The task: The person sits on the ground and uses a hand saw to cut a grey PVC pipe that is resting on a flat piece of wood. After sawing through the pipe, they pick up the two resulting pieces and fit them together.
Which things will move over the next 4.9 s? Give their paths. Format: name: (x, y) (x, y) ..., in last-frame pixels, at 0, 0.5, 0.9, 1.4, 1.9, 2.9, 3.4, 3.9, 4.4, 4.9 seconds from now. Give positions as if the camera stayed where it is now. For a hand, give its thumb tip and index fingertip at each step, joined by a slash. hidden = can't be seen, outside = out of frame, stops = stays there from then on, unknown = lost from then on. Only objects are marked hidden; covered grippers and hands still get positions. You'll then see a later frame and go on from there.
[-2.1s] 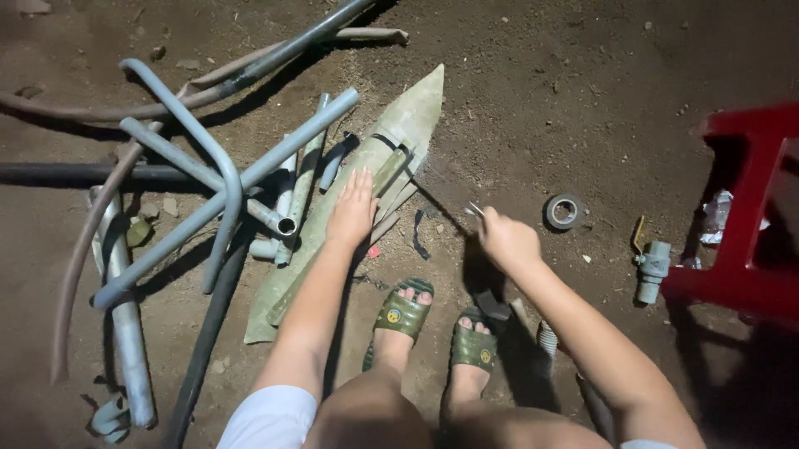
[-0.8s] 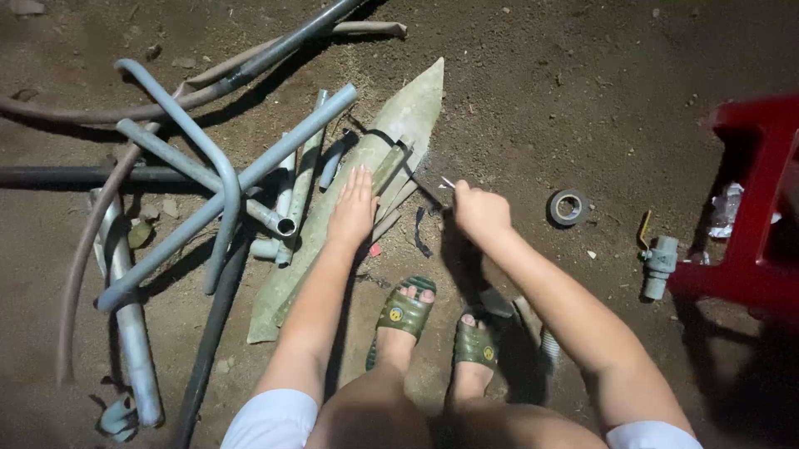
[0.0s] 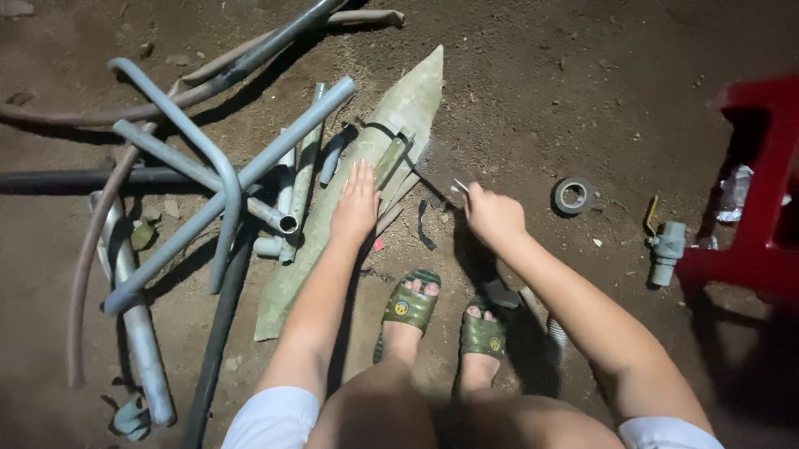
hand saw with thin metal frame: (424, 162) (427, 162) (452, 182) (409, 141) (433, 158) (437, 167) (411, 148) (424, 160) (457, 186) (445, 174)
right hand: (469, 200)/(479, 202) (467, 200)/(478, 202) (490, 218)/(501, 220) (452, 183)/(461, 184) (476, 200)/(488, 202) (478, 207)/(488, 208) (455, 186)/(464, 188) (467, 200)/(478, 202) (495, 229)/(506, 233) (484, 215)/(493, 215)

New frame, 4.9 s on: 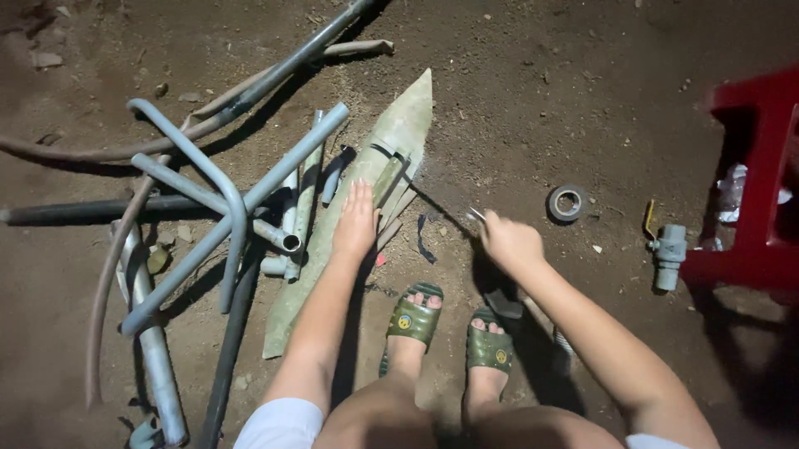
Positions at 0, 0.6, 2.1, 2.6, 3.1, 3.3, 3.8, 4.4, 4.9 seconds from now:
hand saw with thin metal frame: (443, 188) (437, 179) (450, 193) (451, 200) (418, 174) (455, 200) (433, 183) (423, 178) (406, 170)
right hand: (483, 227)/(492, 225) (481, 217)/(489, 215) (496, 234)/(507, 234) (490, 239)/(502, 238) (461, 211)/(470, 210) (499, 241)/(512, 242) (476, 218)/(485, 216) (467, 213)/(477, 210) (450, 207)/(460, 208)

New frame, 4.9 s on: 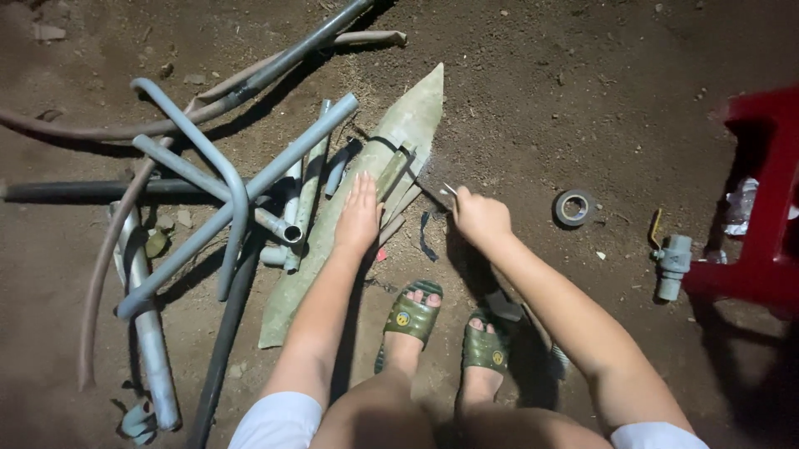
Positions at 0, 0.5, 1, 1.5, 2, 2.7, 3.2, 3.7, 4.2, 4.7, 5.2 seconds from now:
hand saw with thin metal frame: (416, 165) (446, 187) (464, 197) (443, 185) (419, 169) (414, 161) (420, 167) (409, 150) (396, 122) (401, 141) (402, 144)
right hand: (459, 204)/(469, 206) (485, 227)/(495, 228) (506, 241)/(518, 244) (485, 225)/(495, 223) (463, 207)/(473, 207) (458, 202)/(467, 201) (466, 208)/(476, 208) (456, 190)/(465, 189) (445, 172)/(455, 174) (439, 178)/(449, 179) (443, 182)/(453, 185)

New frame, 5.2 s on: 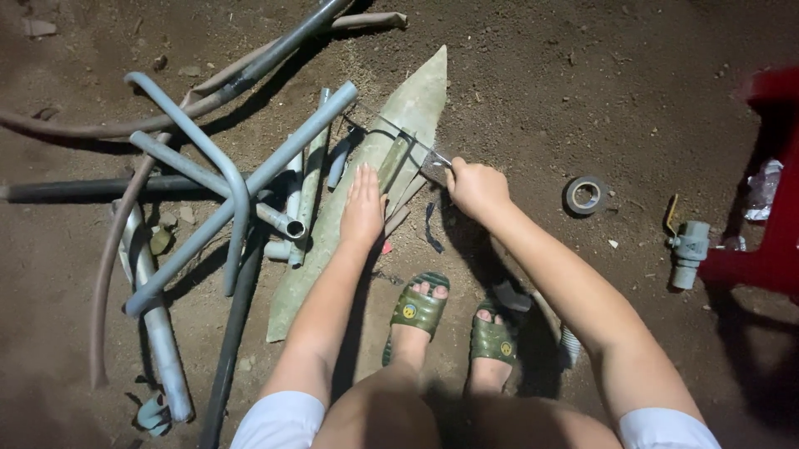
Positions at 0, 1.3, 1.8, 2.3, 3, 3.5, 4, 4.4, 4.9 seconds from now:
hand saw with thin metal frame: (407, 136) (456, 178) (456, 180) (438, 159) (447, 173) (412, 142) (447, 170) (419, 133) (409, 136)
right hand: (449, 175)/(460, 177) (504, 225)/(517, 228) (498, 222)/(510, 225) (477, 197)/(490, 199) (497, 221)/(501, 218) (455, 184)/(464, 184) (486, 222)/(498, 224) (458, 188)/(468, 191) (449, 185)/(458, 187)

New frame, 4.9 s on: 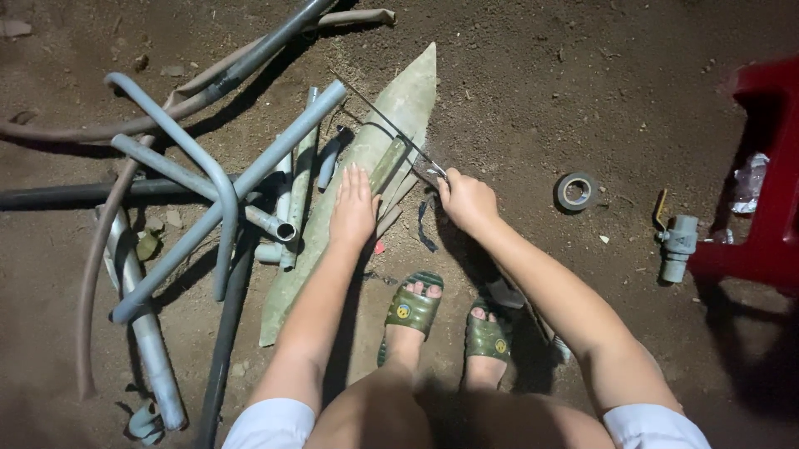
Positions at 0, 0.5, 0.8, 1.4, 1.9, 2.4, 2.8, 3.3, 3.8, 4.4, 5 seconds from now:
hand saw with thin metal frame: (401, 135) (403, 139) (411, 144) (406, 146) (452, 180) (442, 172) (414, 158) (442, 175) (454, 177) (448, 176) (430, 163)
right hand: (441, 184)/(450, 186) (441, 183)/(452, 186) (453, 193)/(464, 196) (447, 185)/(458, 188) (492, 222)/(505, 224) (482, 214)/(491, 212) (458, 199)/(470, 200) (486, 217)/(497, 216) (499, 220)/(510, 220) (494, 214)/(504, 213) (474, 203)/(485, 203)

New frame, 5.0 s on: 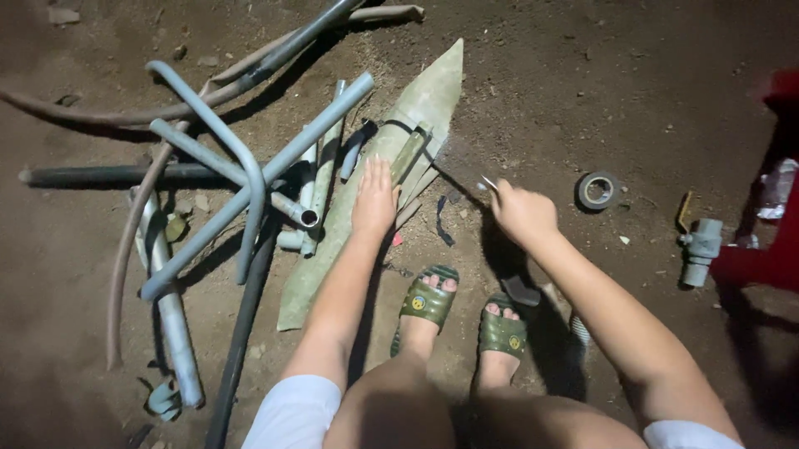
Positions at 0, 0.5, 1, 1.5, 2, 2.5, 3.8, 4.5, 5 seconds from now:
hand saw with thin metal frame: (453, 157) (434, 142) (472, 172) (479, 175) (446, 147) (448, 154) (460, 174) (479, 192) (484, 201)
dirty greenish-grey PVC pipe: (366, 220) (363, 219) (363, 220) (365, 219) (366, 218) (363, 218) (358, 232) stops
right hand: (495, 199)/(506, 200) (478, 184)/(488, 185) (513, 213)/(525, 214) (519, 218)/(531, 219) (489, 191)/(500, 191) (490, 197)/(503, 199) (502, 218)/(514, 219) (519, 243)/(530, 246) (524, 248)/(536, 248)

